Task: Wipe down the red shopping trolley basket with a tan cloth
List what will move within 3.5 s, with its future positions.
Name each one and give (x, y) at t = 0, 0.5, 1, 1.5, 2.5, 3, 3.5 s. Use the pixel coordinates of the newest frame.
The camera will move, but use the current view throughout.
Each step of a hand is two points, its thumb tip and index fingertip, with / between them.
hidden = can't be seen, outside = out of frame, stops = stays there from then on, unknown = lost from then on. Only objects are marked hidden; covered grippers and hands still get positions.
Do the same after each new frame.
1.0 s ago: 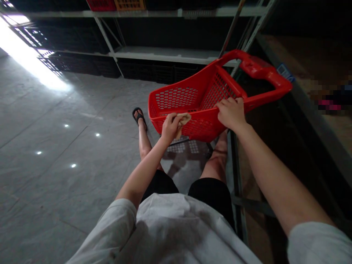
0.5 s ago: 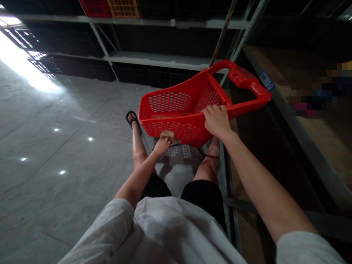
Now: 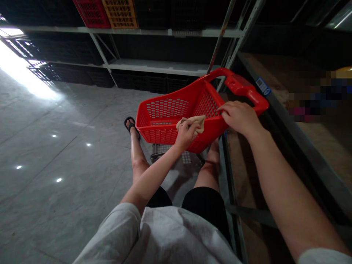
red shopping trolley: (190, 110) (187, 110) (186, 111) (184, 110) (187, 111) (192, 108) (195, 104)
tan cloth: (194, 123) (196, 134) (191, 150) (196, 141) (150, 131) (182, 148) (188, 141)
left hand: (194, 129)/(196, 127) (194, 139)/(199, 134) (190, 156)/(191, 155) (194, 143)/(197, 142) (146, 127)/(148, 124) (179, 149)/(183, 143) (184, 139)/(185, 136)
right hand: (220, 112)/(215, 112) (227, 102)/(219, 101) (227, 102)/(218, 106) (190, 117)/(192, 121) (189, 120)/(188, 124) (184, 128)/(179, 136) (191, 122)/(188, 126)

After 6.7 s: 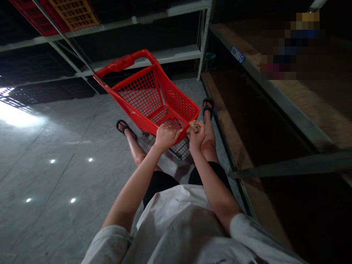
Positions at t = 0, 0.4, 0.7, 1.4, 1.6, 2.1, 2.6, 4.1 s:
tan cloth: (195, 126) (177, 147) (185, 133) (175, 148) (181, 140) (191, 140) (195, 125) (180, 134)
left hand: (182, 130)/(175, 136) (167, 125)/(162, 130) (166, 123)/(162, 130) (169, 121)/(165, 126) (173, 119)/(169, 125) (179, 116)/(177, 120) (153, 110)/(148, 118) (156, 111)/(154, 120)
right hand: (190, 129)/(190, 122) (180, 145)/(181, 142) (180, 138)/(181, 135) (176, 147)/(176, 145) (181, 140)/(181, 138) (190, 142)/(189, 139) (193, 129)/(191, 128) (179, 134)/(178, 135)

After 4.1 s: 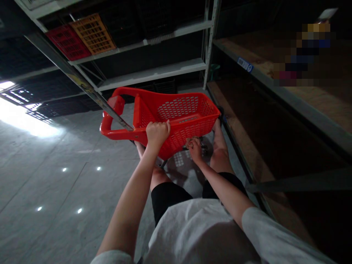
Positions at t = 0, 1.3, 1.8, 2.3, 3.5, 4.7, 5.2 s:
red shopping trolley: (166, 119) (167, 120) (168, 115) (168, 110) (164, 112) (159, 116) (158, 119)
tan cloth: (191, 142) (184, 151) (179, 122) (179, 122) (180, 142) (184, 3) (188, 96)
left hand: (169, 120)/(165, 129) (179, 122)/(173, 128) (132, 115)/(138, 117) (157, 116)/(151, 123) (157, 121)/(153, 127) (174, 110)/(174, 119) (162, 108)/(166, 105)
right hand: (190, 142)/(189, 144) (180, 150)/(181, 151) (178, 130)/(175, 131) (176, 125)/(174, 124) (175, 145)/(174, 142) (174, 3)/outside (188, 95)/(188, 82)

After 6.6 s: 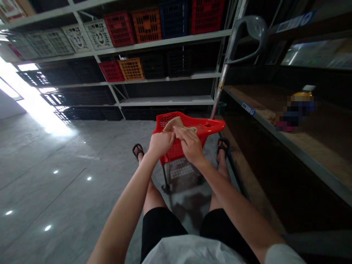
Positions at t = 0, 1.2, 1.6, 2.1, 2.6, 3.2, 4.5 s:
red shopping trolley: hidden (186, 141) (185, 143) (182, 143) (182, 140) (191, 141) (199, 141)
tan cloth: (179, 128) hidden (224, 126) (210, 141) (182, 158) (161, 146) (205, 119)

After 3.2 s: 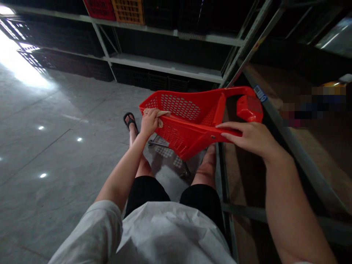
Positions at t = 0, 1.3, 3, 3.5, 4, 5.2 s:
red shopping trolley: (193, 119) (202, 119) (190, 117) stops
tan cloth: (156, 119) (212, 96) (177, 126) (160, 136) (166, 143) (153, 137)
left hand: (161, 114)/(163, 115) (216, 89)/(218, 92) (176, 128)/(178, 127) (157, 137)/(159, 134) (160, 143)/(164, 139) (153, 138)/(155, 136)
right hand: (223, 133)/(217, 126) (238, 137)/(227, 131) (197, 129)/(192, 125) (178, 130)/(175, 124) (178, 131)/(174, 124) (215, 121)/(207, 115)

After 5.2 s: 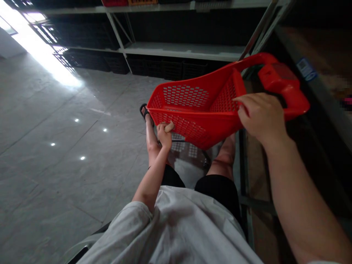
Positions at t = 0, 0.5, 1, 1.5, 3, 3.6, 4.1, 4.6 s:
red shopping trolley: (209, 104) (205, 105) (206, 104) (206, 100) (201, 106) (210, 95) (211, 97) (220, 96)
tan cloth: (168, 127) (201, 135) (207, 135) (197, 112) (172, 135) (208, 143) (186, 130) (208, 136)
left hand: (169, 128)/(171, 126) (208, 142)/(213, 142) (216, 140)/(222, 140) (193, 109)/(199, 101) (164, 138)/(166, 137) (199, 139)/(202, 137) (175, 122)/(178, 123) (199, 135)/(204, 129)
right hand: (238, 108)/(230, 102) (260, 114)/(249, 106) (261, 110)/(248, 103) (211, 106)/(205, 110) (219, 101)/(214, 103) (215, 113)/(207, 120) (206, 119)/(202, 119) (209, 138)/(204, 132)

